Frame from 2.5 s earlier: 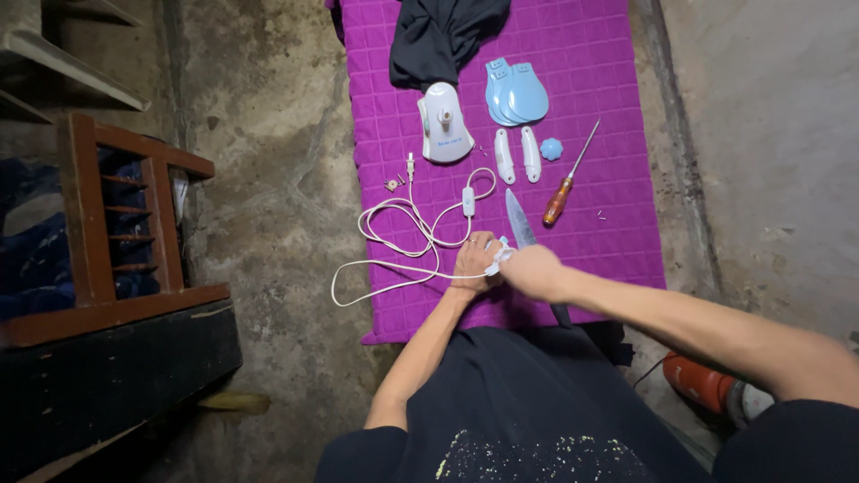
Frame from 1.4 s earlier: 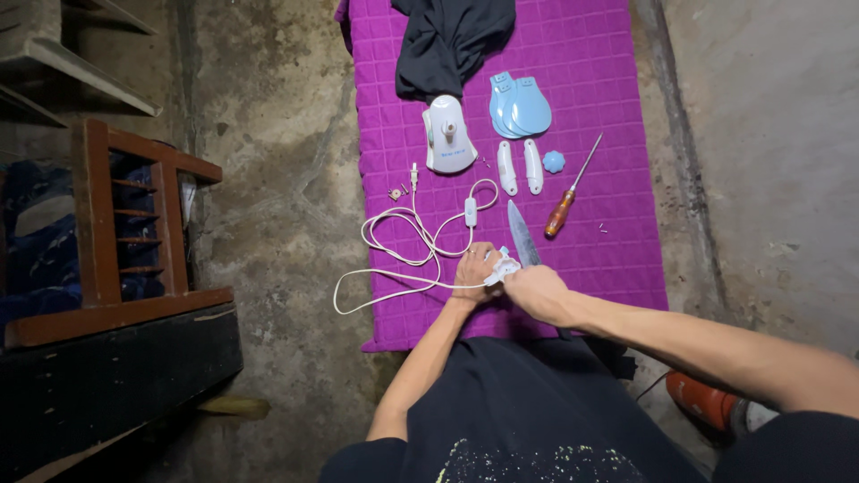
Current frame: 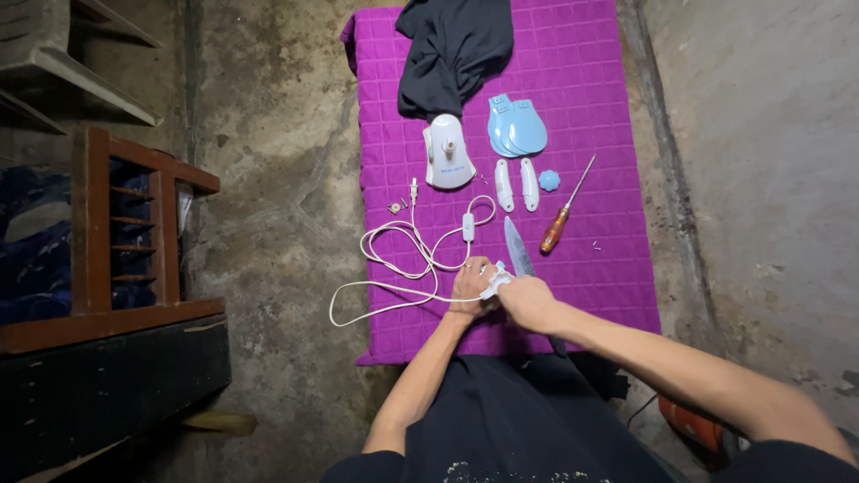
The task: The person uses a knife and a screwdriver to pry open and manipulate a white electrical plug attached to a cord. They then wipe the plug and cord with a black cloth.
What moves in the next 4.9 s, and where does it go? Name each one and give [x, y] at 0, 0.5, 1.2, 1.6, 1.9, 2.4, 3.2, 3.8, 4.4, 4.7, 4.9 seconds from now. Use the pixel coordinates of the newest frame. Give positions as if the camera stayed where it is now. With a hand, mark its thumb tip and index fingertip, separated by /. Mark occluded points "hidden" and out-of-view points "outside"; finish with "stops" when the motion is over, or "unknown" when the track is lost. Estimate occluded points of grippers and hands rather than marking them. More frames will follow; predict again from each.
right hand: [510, 306]/[509, 300] [512, 300]/[514, 296] [506, 293]/[509, 293] [510, 295]/[505, 289] [506, 279]/[502, 259] [508, 267]/[507, 253] [501, 280]/[501, 278] [504, 299]/[506, 288] [519, 291]/[518, 277] [507, 280]/[510, 267] [502, 281]/[506, 270]

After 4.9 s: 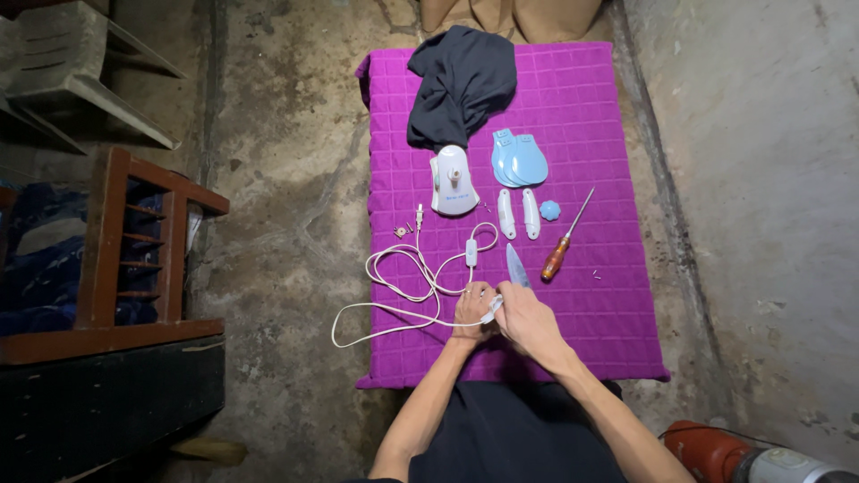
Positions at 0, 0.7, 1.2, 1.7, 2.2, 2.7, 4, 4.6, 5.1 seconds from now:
small black-handled screwdriver: hidden [527, 308] [527, 317] [520, 358] [520, 350] [520, 352] [527, 359] [562, 346] [584, 319]
right hand: [498, 307]/[503, 296] [521, 310]/[526, 304] [520, 316]/[524, 311] [500, 311]/[512, 316] [506, 314]/[516, 316] [513, 317]/[518, 320] [511, 321]/[515, 320] [559, 309]/[559, 307] [595, 285]/[593, 282]

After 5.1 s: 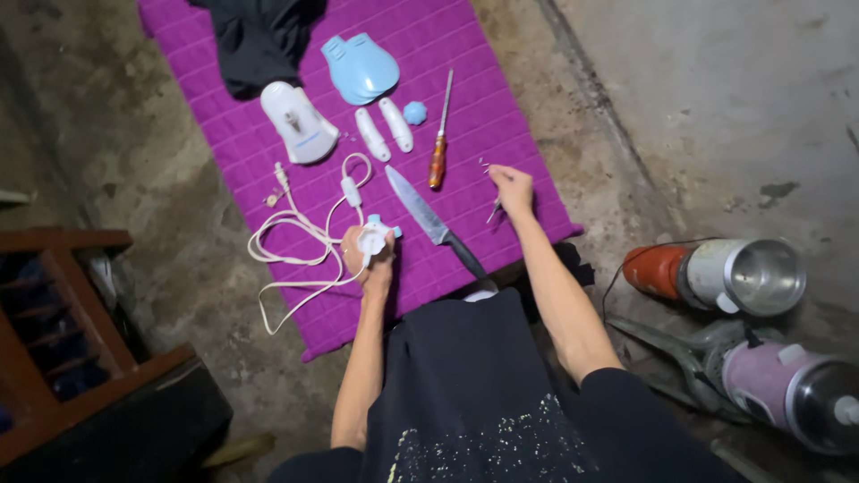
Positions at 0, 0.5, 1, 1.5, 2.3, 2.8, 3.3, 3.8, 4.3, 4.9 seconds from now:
white and blue fan motor housing with cord: [374, 240] [394, 239] [395, 249] [399, 232] [396, 213] [398, 239] [393, 244] [395, 248] [403, 254] [391, 249]
small black-handled screwdriver: [495, 209] [451, 225] hidden hidden [421, 204] [431, 220] [418, 216] [417, 238] [409, 237] [410, 219]
left hand: [394, 233]/[376, 233] [405, 239]/[382, 225] [404, 248]/[383, 231] [415, 236]/[383, 216] [407, 218]/[387, 205] [414, 246]/[386, 230] [408, 257]/[383, 234] [414, 257]/[386, 234] [420, 257]/[396, 235] [359, 248]/[387, 235]
right hand: [493, 173]/[492, 169] [439, 226]/[432, 218] [411, 258]/[395, 252] [398, 216]/[397, 216] [407, 206]/[396, 198] [420, 238]/[403, 222] [422, 202]/[409, 191] [418, 243]/[409, 234] [418, 244]/[409, 240] [411, 229]/[407, 230]

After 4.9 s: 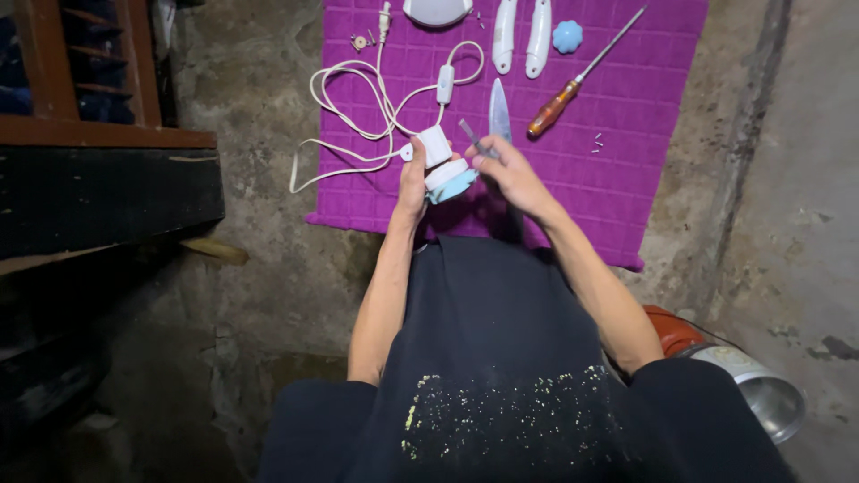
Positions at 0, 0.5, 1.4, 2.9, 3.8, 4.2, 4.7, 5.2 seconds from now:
white and blue fan motor housing with cord: [442, 164] [450, 170] [475, 167] [479, 208] [482, 184] [467, 190] [477, 183] [504, 166]
small black-handled screwdriver: [481, 145] [496, 165] [527, 136] hidden hidden hidden [526, 144] [557, 146]
left hand: [412, 142]/[447, 148] [425, 149]/[462, 161] [495, 201]/[472, 134] [493, 228]/[471, 176] [459, 115]/[472, 140] [449, 109]/[466, 145] [461, 109]/[460, 141] [462, 132]/[440, 107]
right hand: [475, 155]/[470, 154] [458, 188]/[485, 164] [511, 187]/[508, 156] [500, 198]/[462, 200] [514, 163]/[500, 194] [501, 176]/[491, 202] [521, 158]/[502, 164] [548, 167]/[525, 149]

